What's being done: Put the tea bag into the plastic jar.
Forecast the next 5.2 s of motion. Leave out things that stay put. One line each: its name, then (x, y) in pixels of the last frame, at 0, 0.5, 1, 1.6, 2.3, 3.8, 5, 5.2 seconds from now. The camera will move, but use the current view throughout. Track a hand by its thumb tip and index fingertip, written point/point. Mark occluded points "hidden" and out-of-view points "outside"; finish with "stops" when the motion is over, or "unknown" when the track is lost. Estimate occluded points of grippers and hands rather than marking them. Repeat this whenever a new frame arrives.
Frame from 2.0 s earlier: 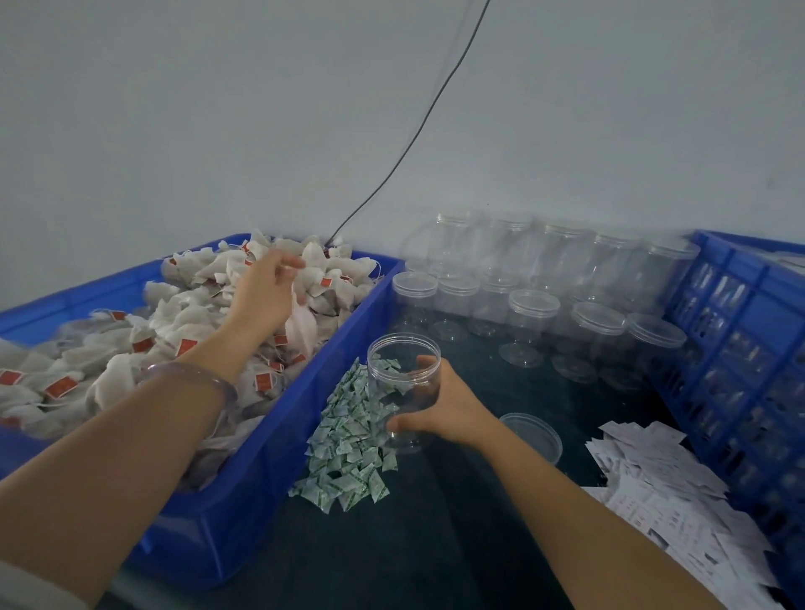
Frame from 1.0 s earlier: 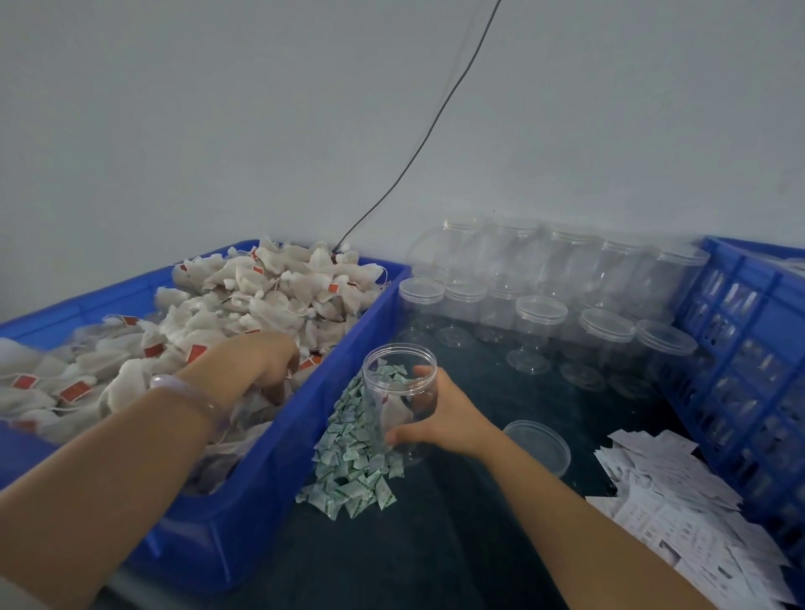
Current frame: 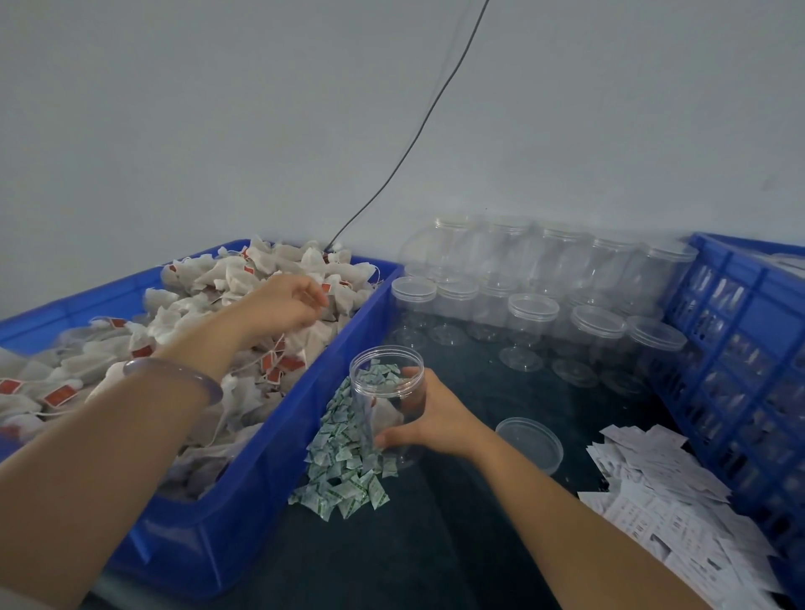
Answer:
clear plastic jar: (389, 404) (388, 397) (387, 399) (392, 399) (389, 401) (378, 396) (391, 399) (413, 398)
white tea bag with red tag: (306, 337) (398, 400) (396, 411) (401, 410) (398, 412) hidden hidden hidden
white tea bag with red tag: hidden hidden hidden hidden (308, 307) (369, 376) (381, 382) (397, 387)
white tea bag with red tag: hidden hidden hidden hidden hidden hidden (354, 312) (407, 362)
left hand: (311, 318)/(328, 308) (386, 325)/(404, 322) (261, 369)/(260, 375) (268, 359)/(249, 363) (317, 287)/(317, 287) (361, 309)/(362, 277) (377, 206)/(378, 213) (451, 301)/(452, 310)
right hand: (374, 445)/(395, 375) (371, 442)/(389, 374) (369, 443)/(391, 374) (377, 441)/(399, 371) (372, 443)/(395, 375) (361, 439)/(383, 370) (375, 443)/(395, 373) (396, 441)/(416, 374)

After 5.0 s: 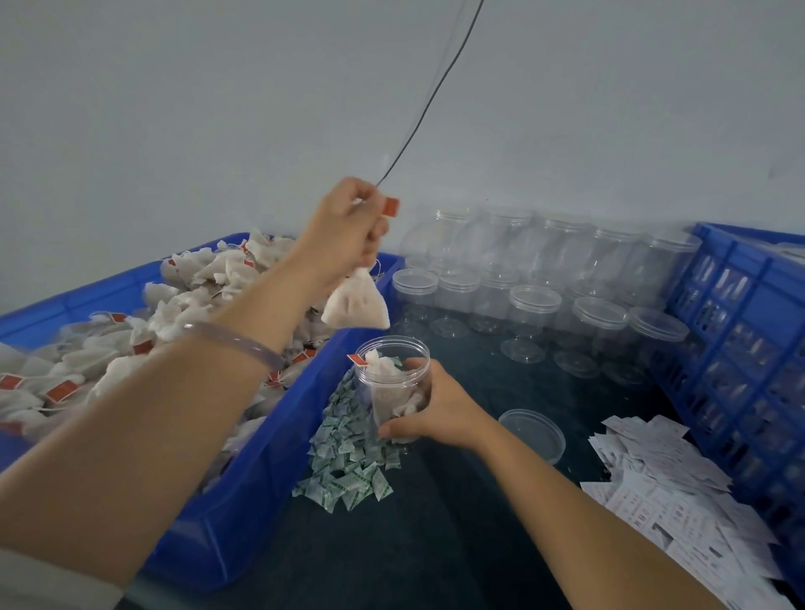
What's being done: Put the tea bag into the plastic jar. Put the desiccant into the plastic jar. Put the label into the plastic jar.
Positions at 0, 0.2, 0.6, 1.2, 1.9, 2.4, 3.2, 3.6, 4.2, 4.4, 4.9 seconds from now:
clear plastic jar: (394, 391) (416, 390) (442, 404) (469, 417) (467, 421) (473, 418) (497, 426) stops
white tea bag with red tag: (384, 375) (399, 380) hidden hidden hidden hidden hidden hidden hidden hidden hidden
white tea bag with red tag: (356, 304) (410, 355) (449, 403) (470, 422) (470, 426) (473, 429) (497, 437) (496, 438) stops
small green desiccant packet: hidden hidden hidden hidden (482, 353) (450, 450) (474, 459) stops
white paper label: hidden hidden hidden hidden hidden hidden (613, 427) (616, 397) (489, 396) (493, 427) (493, 427)
left hand: (378, 197)/(379, 204) (454, 293)/(455, 302) (445, 406)/(453, 404) (393, 407)/(387, 398) (494, 360)/(486, 349) (443, 352)/(473, 370) (452, 362)/(497, 380) (452, 362)/(496, 381) (450, 360)/(502, 383) (452, 362)/(496, 382) (446, 365)/(494, 382)
right hand: (379, 436)/(397, 366) (399, 433)/(418, 367) (434, 447)/(444, 374) (452, 459)/(477, 392) (448, 461)/(475, 391) (466, 471)/(480, 391) (615, 430)/(623, 418) (633, 393)/(629, 409) (490, 383)/(489, 386) (528, 363)/(525, 358) (538, 409)/(534, 395)

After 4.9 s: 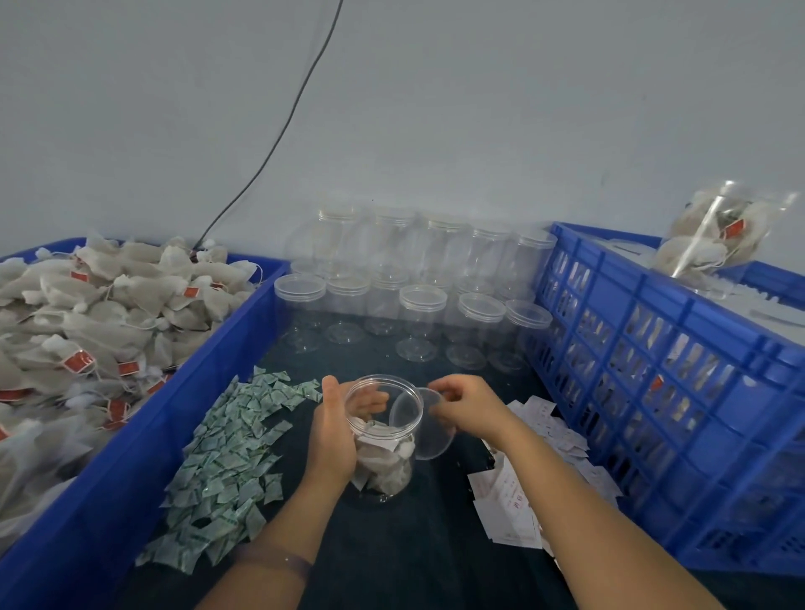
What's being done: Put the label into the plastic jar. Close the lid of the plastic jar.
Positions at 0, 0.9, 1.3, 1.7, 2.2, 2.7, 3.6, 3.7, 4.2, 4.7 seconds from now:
clear round jar lid: (423, 423) (382, 395) (385, 397) (385, 394) (387, 393) (387, 396) (390, 398) (390, 397) (393, 404) (394, 403)
left hand: (325, 378)/(380, 388) (344, 378)/(378, 384) (351, 386)/(372, 387) (348, 381)/(373, 390) (341, 379)/(374, 395) (351, 376)/(370, 398) (341, 385)/(386, 399) (339, 386)/(386, 401) (380, 415)/(394, 402) (400, 488)/(392, 434)
right hand: (428, 408)/(424, 394) (344, 409)/(336, 375) (356, 420)/(338, 387) (347, 411)/(341, 376) (333, 398)/(378, 368) (344, 420)/(388, 375) (350, 417)/(373, 357) (352, 420)/(371, 357) (349, 437)/(369, 360) (351, 420)/(379, 360)

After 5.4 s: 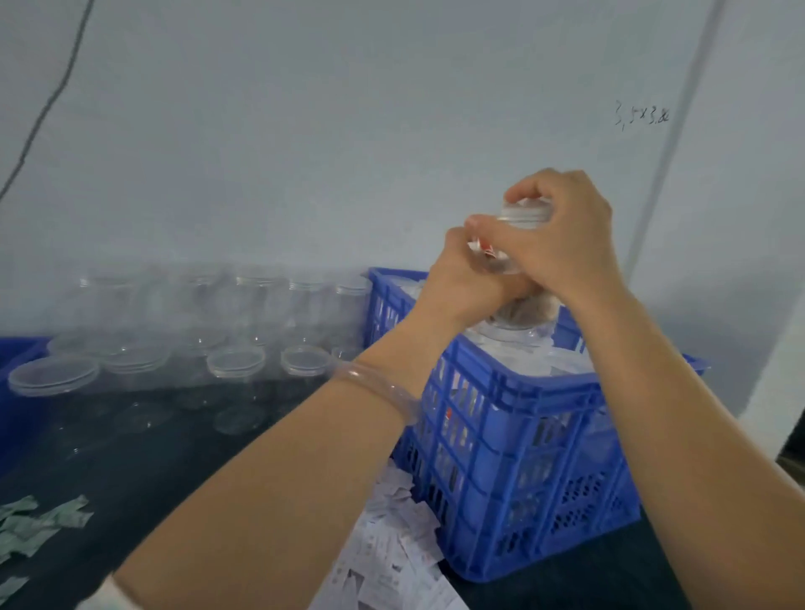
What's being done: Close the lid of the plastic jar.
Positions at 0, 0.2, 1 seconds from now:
clear plastic jar: (525, 270) (528, 301) (519, 303)
clear round jar lid: (527, 213) (533, 253) (527, 259)
left hand: (553, 284)/(492, 239) (552, 318)/(517, 279) (520, 321)/(473, 282)
right hand: (469, 223)/(502, 204) (481, 258)/(507, 244) (489, 261)/(528, 232)

